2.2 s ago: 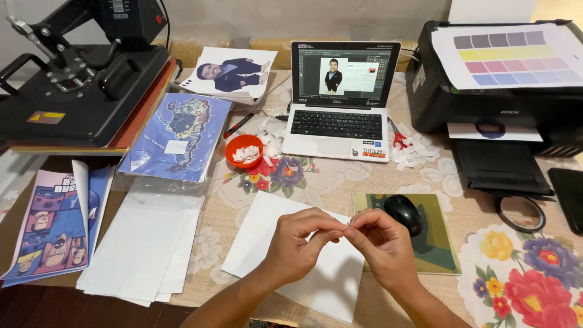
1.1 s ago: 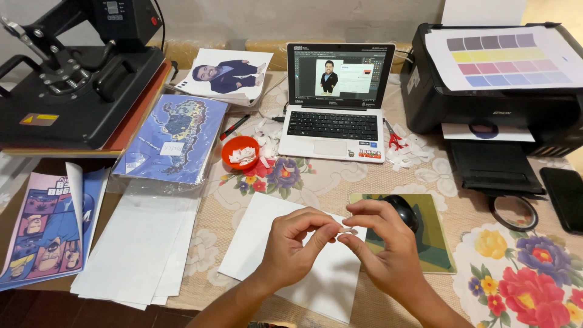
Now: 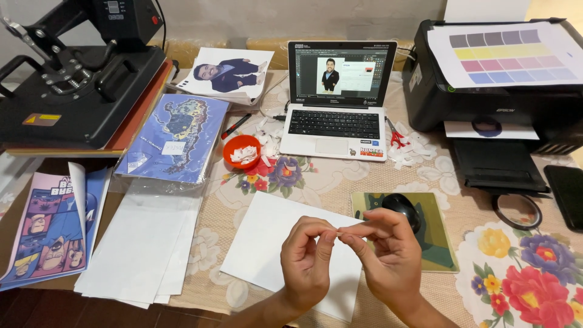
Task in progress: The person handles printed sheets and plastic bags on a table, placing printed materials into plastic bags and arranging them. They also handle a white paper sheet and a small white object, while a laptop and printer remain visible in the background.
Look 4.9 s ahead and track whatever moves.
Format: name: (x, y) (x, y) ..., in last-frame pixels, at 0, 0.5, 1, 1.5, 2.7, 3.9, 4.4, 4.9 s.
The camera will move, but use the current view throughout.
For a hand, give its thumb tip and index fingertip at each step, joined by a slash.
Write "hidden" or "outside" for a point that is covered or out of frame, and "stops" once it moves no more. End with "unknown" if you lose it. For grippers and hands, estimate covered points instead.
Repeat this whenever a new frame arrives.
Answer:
small white tape strip: (339, 233) (346, 234) (343, 234) (343, 239) (360, 251) (367, 260) stops
left hand: (329, 232)/(334, 237) (326, 229)/(330, 234) (332, 232)/(336, 237) (352, 250)/(341, 232) (354, 252)/(353, 257) (360, 271)/(360, 268) (354, 266)/(352, 266) (363, 266)/(358, 266)
right hand: (346, 238)/(366, 217) (369, 226)/(369, 209) (352, 237)/(364, 217) (358, 237)/(372, 220) (372, 238)/(380, 228) (380, 242)/(386, 236) (379, 241)/(386, 234) (381, 246)/(392, 237)

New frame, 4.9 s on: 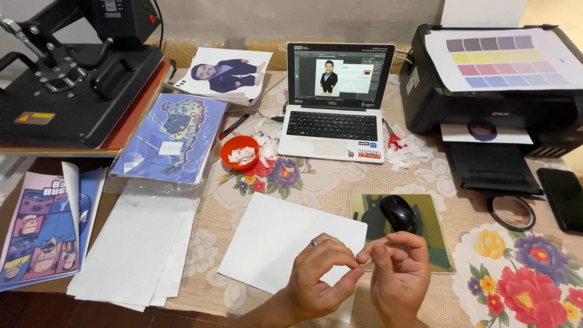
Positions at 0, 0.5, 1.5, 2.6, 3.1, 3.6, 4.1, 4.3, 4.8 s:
small white tape strip: (363, 263) (363, 266) (358, 267) (245, 155) hidden hidden hidden hidden hidden
Bulbasaur print with white back: (293, 255) (293, 255) (293, 255) (293, 255) (293, 255) (293, 255) (295, 257) (291, 255) (308, 221)
left hand: (362, 268)/(357, 268) (356, 270)/(356, 269) (349, 266)/(345, 266) (250, 158)/(252, 160) (233, 148)/(240, 149) (231, 151)/(234, 146) (258, 218)/(241, 206) (259, 217)/(241, 206) (255, 199)/(244, 187)
right hand: (379, 248)/(390, 239) (384, 248)/(395, 241) (384, 257)/(395, 244) (384, 228)/(390, 214) (399, 216)/(410, 205) (398, 216)/(410, 205) (358, 251)/(367, 224) (360, 251)/(370, 223) (374, 212)/(391, 196)

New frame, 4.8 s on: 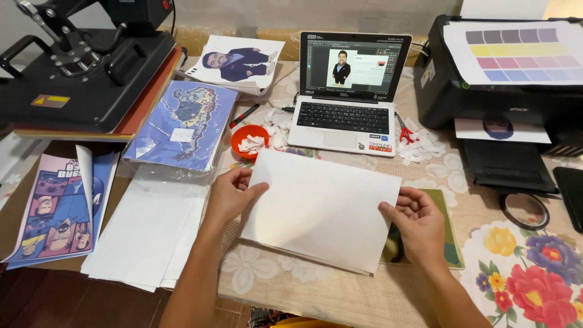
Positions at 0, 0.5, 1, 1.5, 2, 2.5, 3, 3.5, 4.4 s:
Bulbasaur print with white back: (321, 210) (334, 204) (376, 211) (311, 240) (311, 233) (315, 238) (340, 246) (337, 237) (155, 260)
glossy white board: (314, 214) (312, 216) (307, 231) stops
left hand: (265, 189)/(253, 177) (259, 170)/(260, 171) (255, 192)/(257, 192) (254, 185)/(259, 201) (259, 208)/(254, 205) (262, 213)/(254, 207) (265, 248)/(258, 235) (277, 278)/(283, 270) (97, 300)/(99, 289)
right hand: (384, 206)/(401, 191) (405, 185)/(415, 181) (417, 234)/(426, 225) (370, 271)/(362, 281) (376, 267)/(374, 265) (386, 261)/(377, 254) (411, 256)/(410, 245) (401, 225)/(393, 213) (210, 180)/(204, 179)

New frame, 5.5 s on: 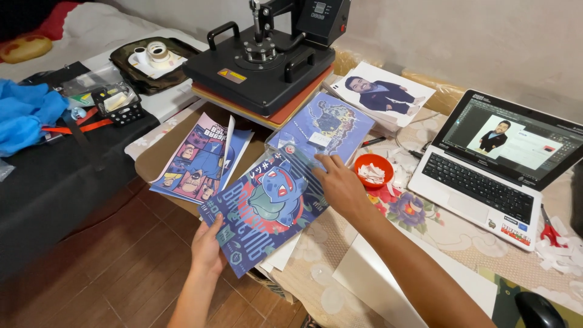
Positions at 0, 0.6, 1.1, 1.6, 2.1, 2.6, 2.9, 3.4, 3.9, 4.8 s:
Bulbasaur print with white back: (266, 208) (262, 205) (260, 206) (261, 204) (262, 199) (264, 199) (266, 200) (269, 203) (266, 200) (270, 196)
left hand: (220, 214)/(222, 208) (215, 217)/(215, 211) (214, 216)/(214, 208) (215, 214)/(212, 211) (228, 221)/(225, 211) (228, 221)/(230, 215) (239, 223)/(228, 224) (239, 226)/(234, 222) (234, 224)/(231, 219) (245, 222)/(239, 218)
right hand: (330, 179)/(315, 170) (333, 188)/(322, 180) (320, 204)/(320, 178) (320, 195)/(325, 183) (319, 191)/(324, 179) (320, 194)/(334, 182) (318, 190)/(337, 182) (339, 191)/(337, 188) (337, 184)/(341, 187) (338, 190)/(337, 190)

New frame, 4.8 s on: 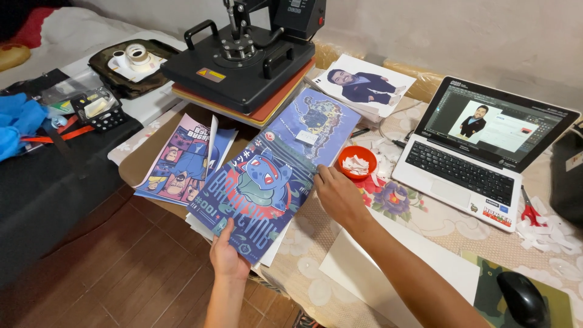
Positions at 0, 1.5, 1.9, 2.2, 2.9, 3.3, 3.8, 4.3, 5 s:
Bulbasaur print with white back: (255, 194) (262, 192) (283, 161) (282, 153) (303, 143) (308, 140) (311, 146) (313, 151) (300, 133)
clear plastic bag of prints: (307, 131) (310, 133) (310, 134) (309, 134) (303, 143) (305, 143) (308, 149) (310, 155) (298, 135)
left hand: (231, 221)/(226, 218) (244, 217)/(235, 206) (263, 177)/(259, 171) (262, 190)/(259, 181) (269, 178)/(274, 179) (274, 175)/(278, 173) (277, 175)/(254, 180) (290, 201)/(270, 210) (292, 166)/(277, 152)
right hand: (323, 184)/(322, 184) (313, 189)/(313, 184) (313, 184)/(308, 176) (302, 168)/(302, 165) (287, 173)/(290, 174) (279, 181)/(284, 180) (285, 195)/(291, 194) (299, 198)/(304, 198) (297, 208)/(293, 202)

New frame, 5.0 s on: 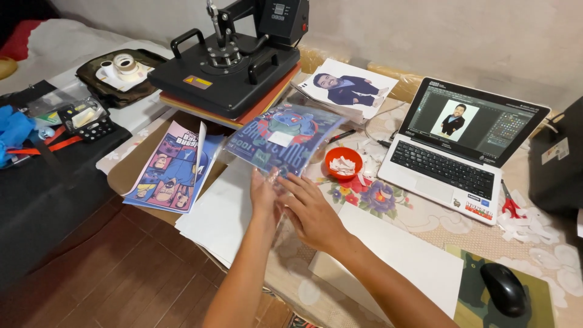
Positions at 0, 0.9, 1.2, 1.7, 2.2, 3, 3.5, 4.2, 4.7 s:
left hand: (280, 168)/(264, 155) (268, 187)/(246, 178) (315, 226)/(313, 214) (346, 246)/(325, 228) (336, 245)/(327, 230) (324, 238)/(321, 229) (328, 240)/(325, 233) (327, 238)/(319, 234) (323, 245)/(315, 237)
right hand: (283, 208)/(279, 202) (347, 300)/(342, 281) (400, 326)/(395, 296) (457, 325)/(468, 304) (446, 311)/(464, 299) (440, 313)/(452, 298) (438, 313)/(457, 295) (433, 311)/(443, 292) (432, 306)/(447, 287)

